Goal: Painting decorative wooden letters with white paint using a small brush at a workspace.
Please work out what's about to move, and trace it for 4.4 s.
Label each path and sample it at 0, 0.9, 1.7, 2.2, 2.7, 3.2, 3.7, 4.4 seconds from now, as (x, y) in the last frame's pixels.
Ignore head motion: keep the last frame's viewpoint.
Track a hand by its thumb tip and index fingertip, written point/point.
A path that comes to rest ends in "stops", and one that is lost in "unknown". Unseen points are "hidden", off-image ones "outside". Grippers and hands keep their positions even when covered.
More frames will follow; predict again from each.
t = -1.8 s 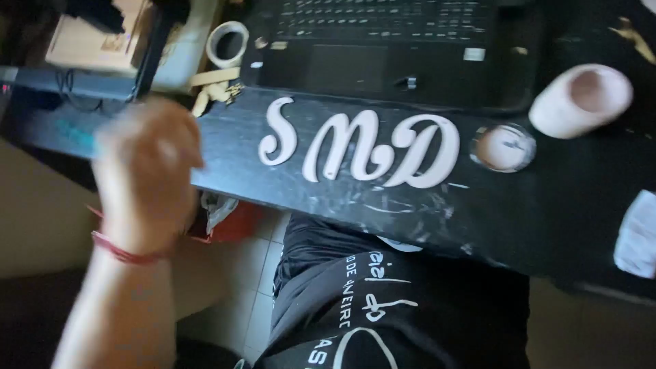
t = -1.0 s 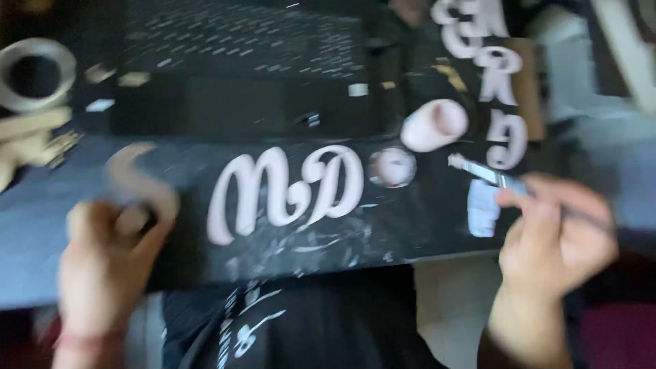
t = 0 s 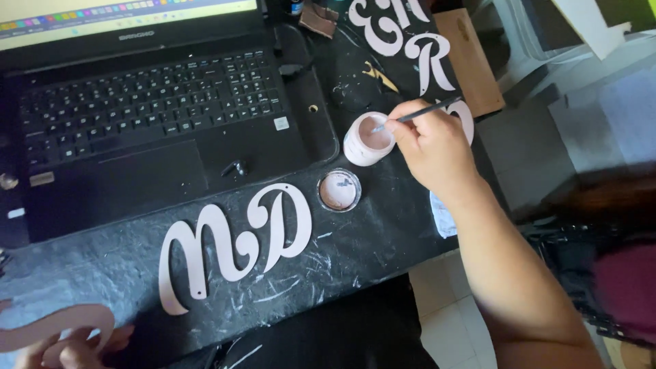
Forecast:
white wooden letter S: (49, 325) (278, 278) (275, 289) (138, 318) (149, 312) (153, 309) stops
small black-handled paintbrush: (418, 113) (371, 323) outside (194, 341) outside outside (101, 320) (60, 315)
left hand: (67, 331)/(56, 321) (240, 338)/(265, 340) (236, 344)/(259, 342) outside/(91, 357) outside outside/(77, 363) stops
right hand: (390, 122)/(394, 117) (377, 330)/(396, 311) outside (184, 351)/(186, 335) outside outside (86, 342)/(94, 338) (43, 334)/(58, 323)

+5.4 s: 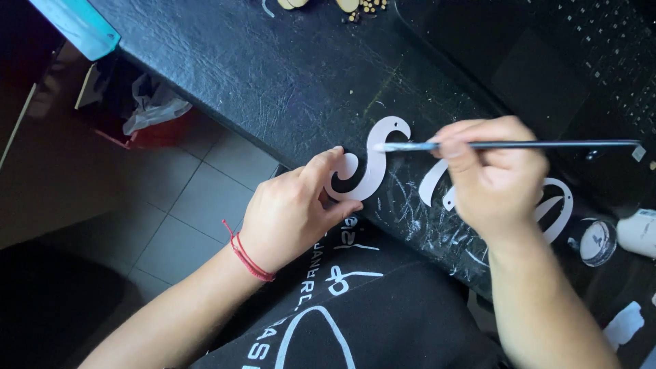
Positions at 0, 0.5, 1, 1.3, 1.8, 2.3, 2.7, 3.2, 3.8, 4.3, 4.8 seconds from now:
white wooden letter S: (375, 161) (376, 161) (373, 162) (361, 191) (354, 193) (352, 197) (351, 197) (358, 215) (362, 243) (365, 258) (369, 264)
small black-handled paintbrush: (502, 145) (496, 147) (571, 165) (538, 203) (486, 174) (503, 194) (508, 196) (537, 219) (527, 298) (546, 303) (534, 284)
left hand: (355, 207)/(337, 153) (356, 208)/(337, 151) (354, 212)/(331, 163) (330, 232)/(323, 180) (312, 203)/(305, 189) (310, 194)/(315, 216) (308, 192)/(315, 212) (313, 201)/(321, 212) (312, 225)/(319, 233) (318, 239)/(322, 247) (317, 250)/(323, 255)
right hand: (445, 136)/(451, 137) (446, 133)/(452, 136) (552, 146)/(550, 150) (524, 194)/(505, 179) (423, 164)/(432, 165) (436, 178)/(448, 178) (441, 183)/(455, 184) (528, 213)/(537, 203) (499, 290)/(520, 281) (525, 300)/(528, 282) (528, 277)/(524, 277)

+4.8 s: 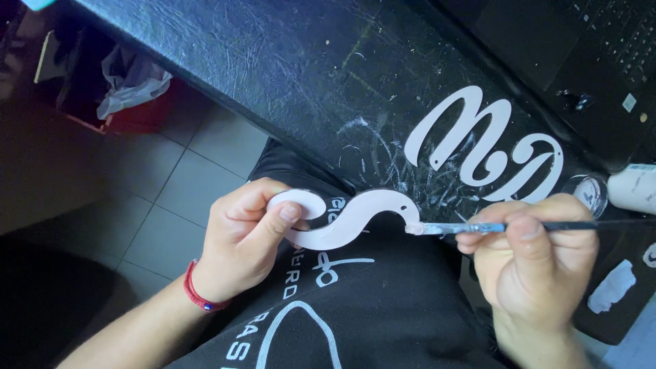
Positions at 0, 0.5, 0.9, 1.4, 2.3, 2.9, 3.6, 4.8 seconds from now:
small black-handled paintbrush: (525, 227) (533, 245) (562, 240) (551, 276) (509, 282) (492, 279) (534, 274) (526, 317)
left hand: (295, 205)/(304, 213) (295, 201)/(303, 210) (293, 198)/(301, 207) (291, 201)/(297, 212) (292, 203)/(293, 221) (292, 204)/(295, 218) stops
right hand: (518, 219)/(514, 221) (509, 247)/(527, 236) (554, 243)/(563, 228) (550, 273)/(554, 259) (488, 288)/(509, 271) (467, 281)/(479, 261) (516, 284)/(526, 248) (506, 322)/(507, 290)

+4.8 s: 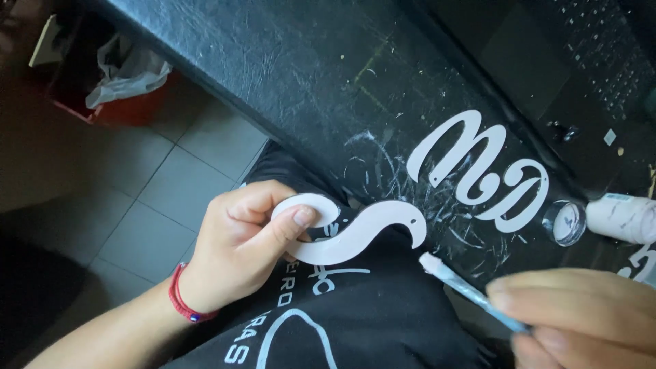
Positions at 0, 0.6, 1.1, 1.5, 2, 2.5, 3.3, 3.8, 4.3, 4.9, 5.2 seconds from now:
white wooden letter S: (360, 231) (357, 221) (359, 215) (357, 213) (367, 215) (362, 215) (363, 215) (371, 207) (373, 207) (379, 207) (379, 208)
small black-handled paintbrush: (533, 333) (506, 302) (483, 284) (470, 301) (447, 294) (415, 286) (431, 278) (422, 306) (416, 309) (454, 314) (427, 316)
left hand: (308, 208)/(309, 223) (305, 207)/(308, 224) (305, 204)/(311, 219) (304, 200)/(311, 215) (314, 203)/(317, 217) (316, 203)/(318, 218) (319, 204)/(319, 218) (319, 196)/(322, 210) (321, 193)/(324, 206) (329, 194)/(329, 209) (330, 194)/(330, 210)
right hand: (511, 337)/(517, 306) (486, 313)/(516, 293) (461, 292)/(489, 280) (444, 316)/(468, 286) (428, 303)/(448, 277) (403, 294)/(422, 286) (418, 287)/(435, 277) (410, 313)/(423, 303) (403, 319)/(417, 304) (431, 333)/(446, 299) (414, 337)/(424, 315)

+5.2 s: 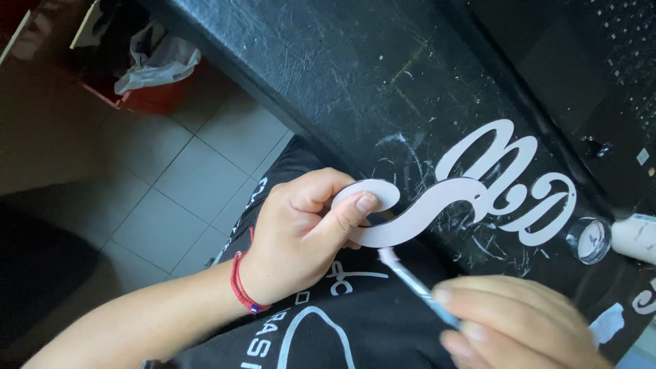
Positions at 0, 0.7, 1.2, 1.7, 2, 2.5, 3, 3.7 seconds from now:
white wooden letter S: (417, 214) (424, 212) (440, 205) (392, 152) (376, 145) (408, 166) (410, 162) (412, 170)
small black-handled paintbrush: (459, 326) (457, 305) (470, 342) outside outside (558, 300) (542, 261) (466, 220)
left hand: (370, 197)/(365, 212) (382, 193)/(377, 207) (384, 187)/(381, 203) (358, 190)/(359, 182) (351, 184)/(346, 174) (392, 211)/(393, 221) (375, 200)/(360, 206) (412, 215)/(406, 227)
right hand: (443, 345)/(459, 325) (442, 313)/(464, 306) (468, 345)/(467, 322) outside outside (569, 310)/(556, 289) (531, 272)/(514, 259) (423, 220)/(449, 239)

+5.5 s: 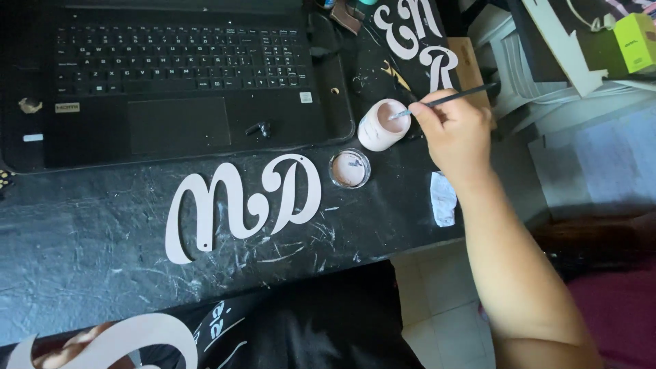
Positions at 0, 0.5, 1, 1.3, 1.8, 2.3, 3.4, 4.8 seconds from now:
white wooden letter S: hidden (109, 341) (174, 307) (156, 320) (140, 335) (130, 340) (134, 349) (138, 338)
small black-handled paintbrush: (443, 100) (486, 91) (357, 241) (284, 255) (297, 274) (284, 322) (271, 330) (301, 299)
right hand: (418, 99)/(422, 104) (471, 83)/(467, 95) (372, 232)/(365, 232) (282, 252)/(295, 239) (304, 269)/(315, 255) (292, 315)/(291, 301) (272, 322)/(275, 314) (306, 292)/(314, 278)

